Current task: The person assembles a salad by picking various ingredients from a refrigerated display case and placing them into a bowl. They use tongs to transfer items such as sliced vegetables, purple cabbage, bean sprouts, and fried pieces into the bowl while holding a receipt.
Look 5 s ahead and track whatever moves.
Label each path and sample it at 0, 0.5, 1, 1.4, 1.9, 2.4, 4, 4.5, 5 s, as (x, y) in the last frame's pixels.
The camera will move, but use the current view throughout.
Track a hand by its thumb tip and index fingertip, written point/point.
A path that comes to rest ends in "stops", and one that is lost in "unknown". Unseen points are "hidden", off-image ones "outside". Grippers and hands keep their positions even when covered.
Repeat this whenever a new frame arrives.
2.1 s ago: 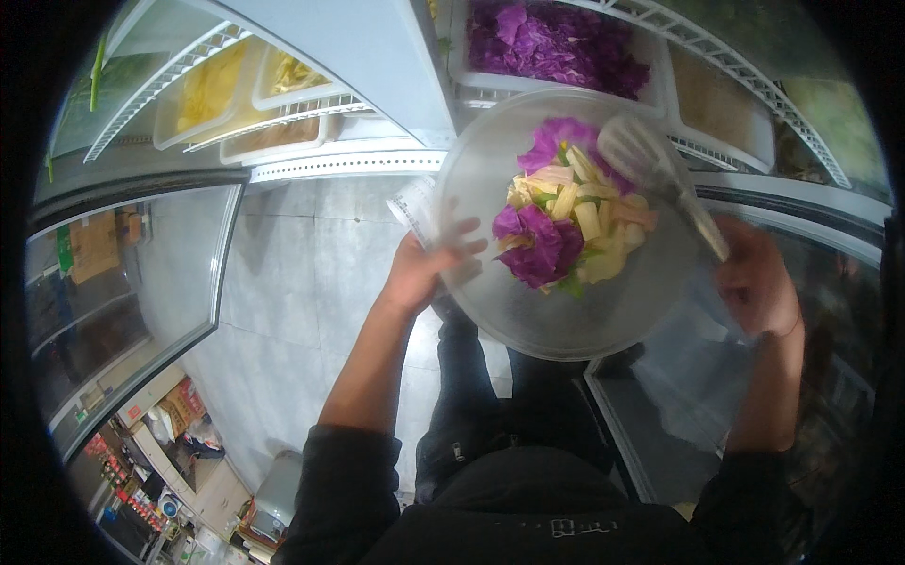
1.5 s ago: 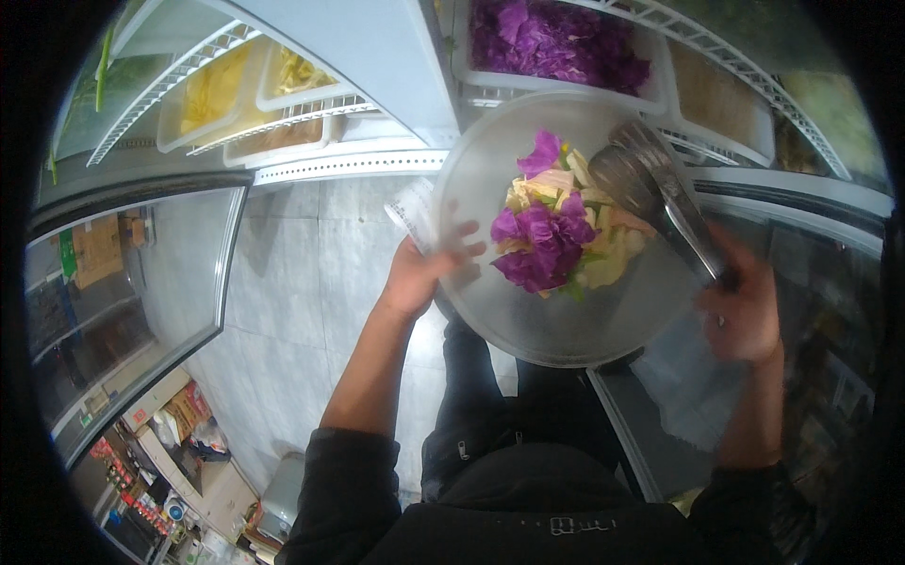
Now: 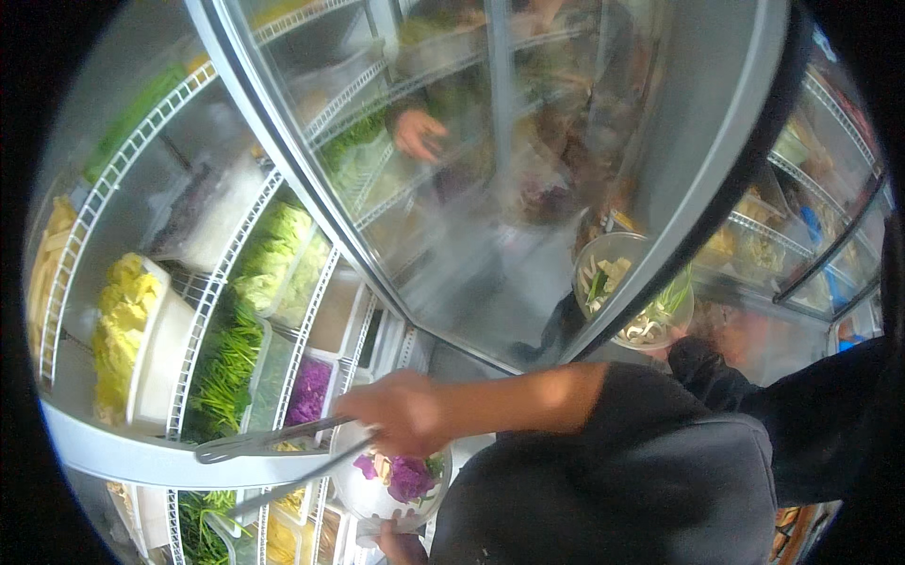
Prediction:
clear plastic bowl: (390, 473) (397, 457) (386, 485) (375, 538) (407, 548) (415, 453) (442, 318) (445, 299) (443, 306)
metal tongs: (283, 455) (805, 189) (718, 306) (354, 413) (441, 338) (416, 278) (397, 260) (433, 271) (413, 256)
paper receipt: (369, 531) (370, 531) outside (374, 550) (376, 530) (377, 511) (400, 335) (405, 327) (406, 328)
glass fridge door: (509, 177) (501, 147) (477, 164) (148, 285) (264, 322) stops
purple cabbage leaves: (407, 476) (412, 475) (402, 498) (389, 539) (425, 555) (416, 459) (441, 314) (445, 304) (445, 302)
left hand: (383, 519)/(389, 512) (398, 521)/(374, 510) (387, 544)/(389, 537) outside outside (407, 498)/(392, 502) (416, 334)/(407, 333) (423, 325)/(411, 321) (419, 323)/(412, 324)
right hand: (374, 440)/(339, 409) (746, 210)/(759, 176) (653, 365)/(637, 355) (448, 526)/(428, 548) (483, 374)/(483, 374) (439, 300)/(440, 292) (408, 273)/(410, 273) (460, 282)/(450, 280) (402, 258)/(400, 254)

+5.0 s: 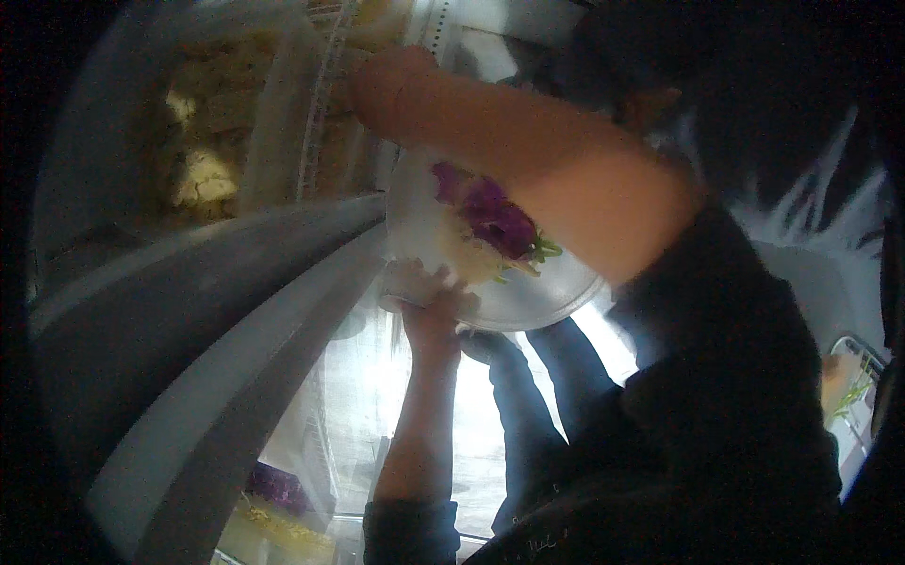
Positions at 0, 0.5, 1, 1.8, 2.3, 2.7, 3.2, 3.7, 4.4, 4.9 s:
clear plastic bowl: (492, 230) (494, 229) (502, 213) (524, 341) (517, 322) (518, 369) (520, 378) (529, 375) (506, 295) (466, 290)
metal tongs: (423, 118) (359, 71) (515, 207) (530, 200) (372, 89) (252, 106) (243, 38) (267, 7) (324, 19) (288, 55)
paper receipt: (410, 288) (407, 292) (408, 295) (381, 397) (346, 395) (329, 422) (336, 433) (329, 424) (312, 369) (309, 379)
purple cabbage leaves: (495, 218) (494, 218) (501, 236) (519, 331) (510, 320) (513, 366) (515, 376) (514, 372) (495, 292) (466, 284)
lotus root slices: (470, 254) (470, 258) (471, 260) (468, 379) (455, 375) (448, 409) (447, 415) (444, 411) (428, 350) (413, 343)
lotus root slices: hidden hidden (445, 207) (464, 330) (439, 323) (424, 366) (425, 372) (426, 366) (419, 301) (399, 299)
left hand: (445, 289)/(418, 263) (440, 287)/(414, 264) (446, 289)/(409, 260) (437, 421)/(400, 357) (420, 425)/(367, 356) (401, 452)/(362, 386) (368, 457)/(356, 387) (388, 462)/(361, 387) (396, 399)/(383, 340) (380, 401)/(334, 336)
right hand: (382, 115)/(374, 99) (406, 114)/(399, 100) (600, 260)/(573, 250) (630, 310)/(612, 307) (627, 266)/(593, 260) (669, 279)/(611, 302) (671, 301)/(621, 315) (678, 313)/(635, 316) (587, 222)/(548, 193) (528, 213)/(501, 188)

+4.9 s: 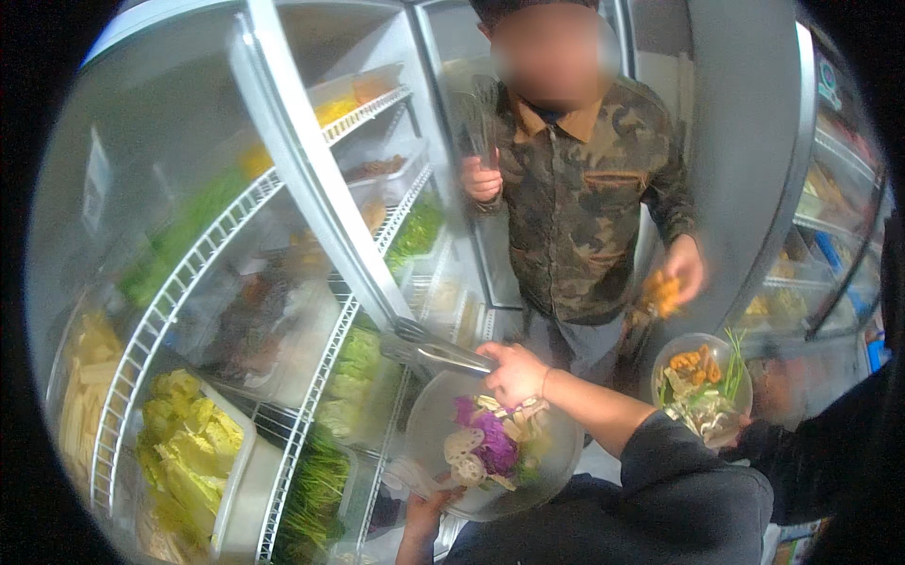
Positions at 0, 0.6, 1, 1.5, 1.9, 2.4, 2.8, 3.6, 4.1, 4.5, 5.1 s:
clear plastic bowl: (492, 441) (485, 448) (492, 440) (495, 438) (491, 443) (489, 446) (492, 440) (504, 370) (493, 362) (506, 387) (506, 395)
metal tongs: (441, 350) (433, 353) (438, 343) (452, 332) (460, 321) (467, 319) (482, 318) (497, 306) (483, 301) (458, 304) (459, 318)
paper receipt: (412, 479) (403, 484) (409, 483) (414, 484) (413, 491) (407, 493) (410, 484) (448, 406) (448, 400) (467, 420) (469, 426)
purple cabbage leaves: (492, 438) (485, 442) (490, 443) (490, 441) (489, 447) (488, 450) (489, 446) (501, 375) (491, 365) (502, 389) (504, 396)
lotus root slices: (468, 468) (463, 471) (468, 472) (470, 474) (471, 480) (469, 483) (468, 477) (486, 397) (482, 385) (495, 404) (495, 410)
lotus root slices: (464, 444) (458, 449) (462, 450) (461, 451) (461, 458) (459, 462) (461, 455) (480, 382) (474, 374) (486, 397) (488, 405)
left hand: (447, 492)/(430, 465) (438, 501)/(420, 474) (452, 495)/(440, 475) (461, 494)/(446, 477) (463, 501)/(438, 481) (461, 502)/(448, 485) (460, 494)/(448, 478) (480, 410)/(460, 404) (481, 396)/(455, 398) (494, 412)/(471, 419) (493, 418)/(473, 427)
right hand: (499, 391)/(491, 385) (490, 399)/(478, 392) (495, 388)/(484, 386) (500, 379)/(490, 376) (501, 368)/(493, 365) (495, 365)/(487, 359) (500, 355)/(492, 353) (527, 321)/(522, 319) (512, 307)/(504, 299) (479, 316)/(473, 314) (452, 345)/(453, 346)

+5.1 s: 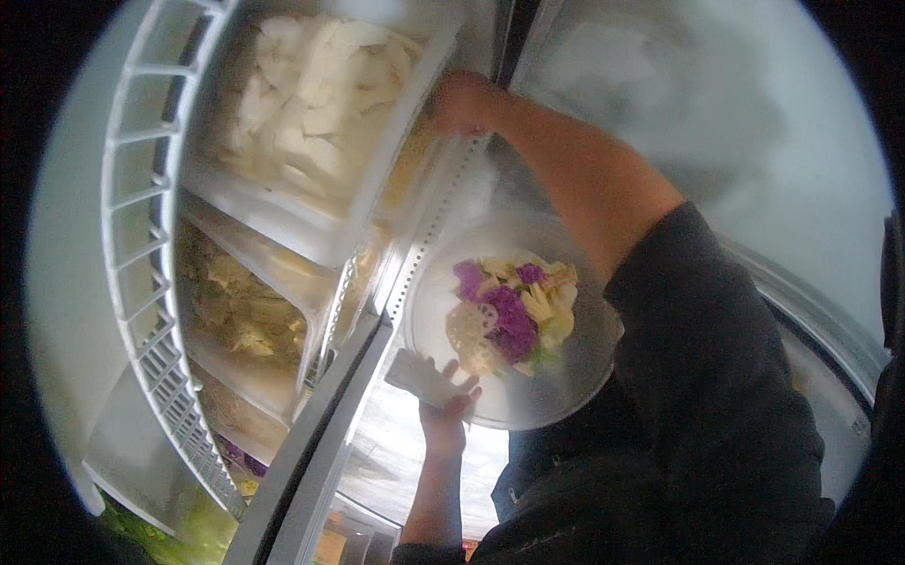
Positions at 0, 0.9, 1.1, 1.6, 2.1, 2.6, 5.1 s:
clear plastic bowl: (512, 319) (516, 251) (514, 247) (514, 233) (511, 245) (515, 253) hidden
metal tongs: (493, 85) (474, 150) (475, 152) (552, 268) (572, 231) (564, 255) hidden
paper receipt: (420, 379) (430, 302) (430, 298) (433, 290) (429, 296) (430, 302) outside
purple cabbage leaves: (508, 319) (510, 252) (511, 248) hidden hidden hidden hidden
lotus root slices: (478, 352) (486, 285) (485, 280) hidden hidden hidden hidden
lotus root slices: (471, 323) (477, 259) (478, 253) hidden hidden hidden hidden
bunch of bean sprouts: (406, 162) (422, 163) (423, 164) (481, 240) (492, 252) (493, 266) hidden
left hand: (466, 398)/(428, 361) (474, 321)/(440, 290) (474, 316)/(440, 285) (478, 304)/(447, 276) (474, 310)/(440, 283) (476, 324)/(441, 292) unknown
right hand: (448, 122)/(451, 118) (519, 204)/(501, 189) (522, 213)/(508, 198) (617, 316)/(604, 297) (624, 273)/(628, 238) (626, 300)/(614, 284) unknown

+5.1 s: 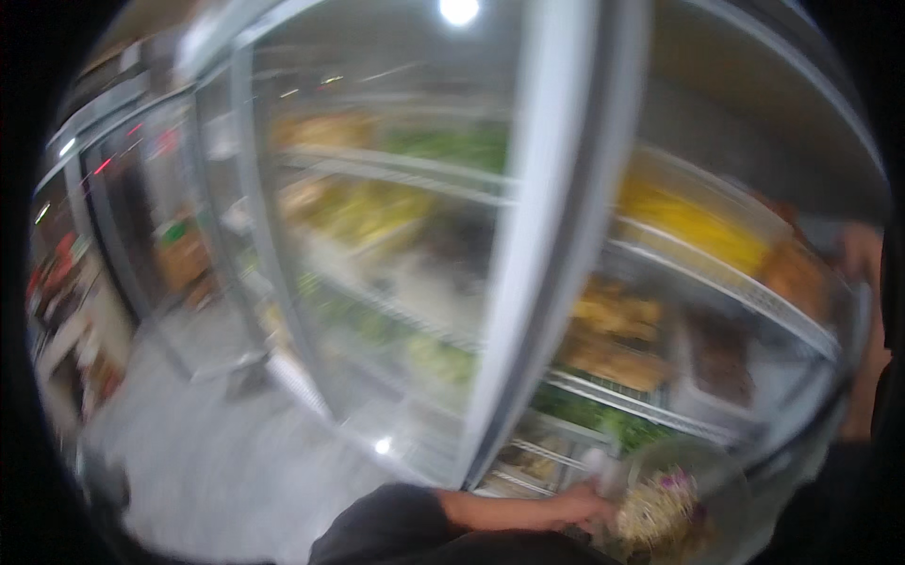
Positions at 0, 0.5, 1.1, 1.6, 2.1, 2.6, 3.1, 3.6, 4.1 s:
clear plastic bowl: (676, 506) (653, 521) (661, 518) (632, 522) (606, 526) (599, 522) stops
metal tongs: hidden (838, 242) (865, 250) (706, 486) (708, 413) (718, 413) stops
paper receipt: (601, 469) (576, 471) (584, 464) (554, 455) (528, 458) (512, 478) (521, 467) (523, 462) (527, 456)
lotus root slices: hidden hidden hidden (610, 487) (586, 489) stops
bunch of bean sprouts: (655, 510) (638, 518) (647, 517) (621, 518) (596, 520) stops
fried dough twists: hidden (811, 237) (822, 221) (569, 516) (541, 519) stops
left hand: (613, 510)/(607, 490) (578, 516)/(587, 508) (584, 511)/(598, 494) (555, 504)/(572, 479) (523, 512)/(542, 489) (514, 480)/(526, 493) (518, 485)/(532, 474) (521, 464)/(534, 470) (523, 472)/(538, 467)
right hand: (847, 258)/(853, 262) (865, 303)/(853, 289) (879, 341)/(880, 327) (740, 547)/(721, 546) (680, 504)/(682, 500) (678, 496)/(678, 486) stops

